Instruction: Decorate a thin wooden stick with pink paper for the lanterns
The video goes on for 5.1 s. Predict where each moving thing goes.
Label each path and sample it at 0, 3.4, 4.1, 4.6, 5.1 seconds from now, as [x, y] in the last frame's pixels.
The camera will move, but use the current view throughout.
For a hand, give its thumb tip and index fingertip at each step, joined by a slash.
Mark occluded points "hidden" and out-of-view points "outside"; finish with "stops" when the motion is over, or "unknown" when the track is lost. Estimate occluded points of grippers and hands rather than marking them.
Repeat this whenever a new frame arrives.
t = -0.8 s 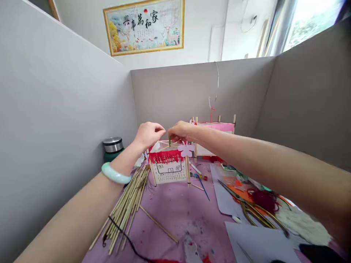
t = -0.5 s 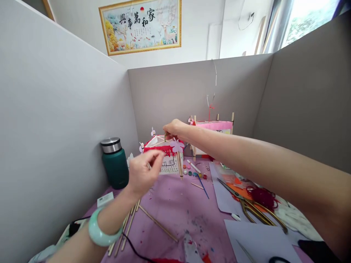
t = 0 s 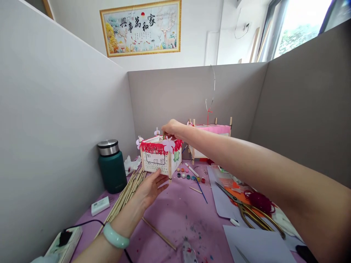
white paper lantern with red fringe: [161, 156] [189, 116] [186, 110] [183, 98] [179, 104]
left hand: [161, 169]/[163, 171] [175, 110]/[175, 107] [176, 102]/[175, 101] [176, 91]/[174, 89] [171, 104]/[170, 101]
right hand: [162, 134]/[163, 135] [208, 104]/[206, 104] [216, 129]/[214, 127] [223, 122]/[218, 122] [222, 122]/[216, 121]

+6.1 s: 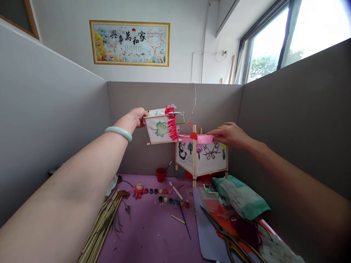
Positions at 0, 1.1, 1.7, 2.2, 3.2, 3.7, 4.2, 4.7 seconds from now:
white paper lantern with red fringe: [162, 126] [165, 127] [177, 139] stops
butterfly paper lantern with pink trim: [201, 154] [202, 156] [211, 160] stops
left hand: [150, 118]/[150, 113] [152, 118]/[151, 114] [147, 140]/[148, 140] [173, 192]/[174, 191] outside outside outside outside
right hand: [212, 137]/[207, 136] [213, 139]/[207, 138] [217, 141]/[210, 137] [183, 206]/[174, 198] outside outside outside outside

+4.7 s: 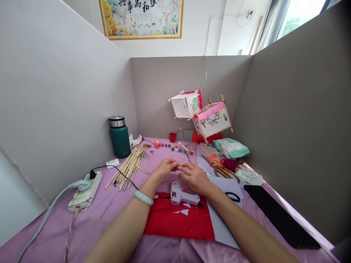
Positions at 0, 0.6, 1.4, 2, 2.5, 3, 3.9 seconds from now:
lavender hot glue gun: [181, 195] [181, 195] [184, 184] [188, 166] [179, 166] [144, 128] [118, 167]
thin wooden stick: [146, 172] [146, 172] [146, 172] [146, 172] [146, 172] [146, 172] [153, 176]
left hand: [182, 163]/[179, 166] [179, 164]/[176, 165] [173, 164]/[172, 167] [187, 166]/[187, 171] [181, 161]/[180, 164] [150, 131]/[148, 131] [124, 172]/[119, 171]
right hand: [184, 177]/[180, 177] [185, 177]/[178, 177] [191, 189]/[192, 185] [188, 165]/[188, 162] [180, 177]/[180, 161] [184, 177]/[179, 172] [162, 179]/[164, 178]

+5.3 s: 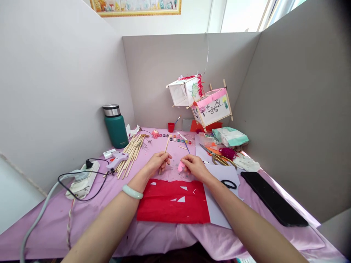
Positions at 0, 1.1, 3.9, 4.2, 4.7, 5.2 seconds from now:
thin wooden stick: [166, 148] [185, 154] [178, 137] [176, 132] stops
small pink paper cutout: [181, 167] [178, 168] [212, 146] [211, 145] stops
left hand: [170, 154]/[171, 158] [179, 166]/[176, 170] [178, 159]/[176, 164] stops
right hand: [182, 161]/[181, 163] [178, 164]/[178, 166] [214, 145]/[213, 145] [213, 146]/[213, 144] [214, 141]/[215, 144] [211, 145]/[211, 148]

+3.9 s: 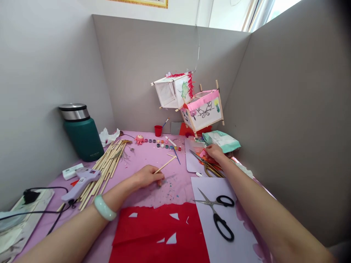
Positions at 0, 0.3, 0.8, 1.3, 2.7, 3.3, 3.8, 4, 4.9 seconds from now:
lavender hot glue gun: [82, 182] [82, 182] [82, 182] [82, 182] [82, 182] [76, 171] [73, 177] [85, 175] [83, 184]
thin wooden stick: [165, 165] [163, 165] [162, 168] [163, 168] [159, 160] [116, 150] [97, 172] [84, 173] [29, 171]
small pink paper cutout: [203, 153] [202, 153] [202, 153] [199, 152] [179, 190] [168, 183] [161, 179] [154, 170] [131, 175]
left hand: [166, 176]/[163, 181] [164, 175]/[163, 181] [163, 176]/[163, 182] [163, 175]/[163, 181] [162, 169]/[163, 175] [110, 165]/[104, 165] [86, 184]/[80, 182] [78, 192]/[82, 181] [66, 196]/[81, 186]
right hand: [205, 152]/[204, 151] [203, 153]/[204, 150] [205, 147]/[206, 151] [202, 153]/[202, 155] [186, 189]/[187, 194] [174, 181]/[175, 186] [165, 181]/[168, 184] [157, 174]/[161, 177] [132, 181]/[134, 185]

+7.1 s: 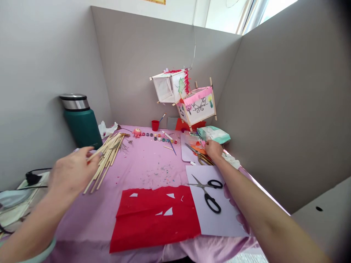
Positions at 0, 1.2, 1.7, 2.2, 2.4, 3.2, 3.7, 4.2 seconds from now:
thin wooden stick: [98, 152] [151, 154] [150, 155] [150, 156] [150, 157] [168, 146] [168, 153] [168, 156]
small pink paper cutout: [203, 143] hidden hidden [187, 149] hidden hidden hidden hidden
left hand: [101, 154]/[93, 151] [142, 158]/[143, 159] [141, 159]/[142, 160] [141, 160]/[141, 163] [141, 161]/[141, 163] [157, 150]/[155, 152] [154, 154]/[155, 154] [155, 152]/[155, 150]
right hand: [207, 145]/[206, 145] [196, 145]/[195, 145] [195, 144]/[195, 144] [191, 151]/[193, 154] [190, 154]/[193, 155] [181, 155]/[180, 145] [185, 153]/[183, 154] [183, 161]/[182, 162]

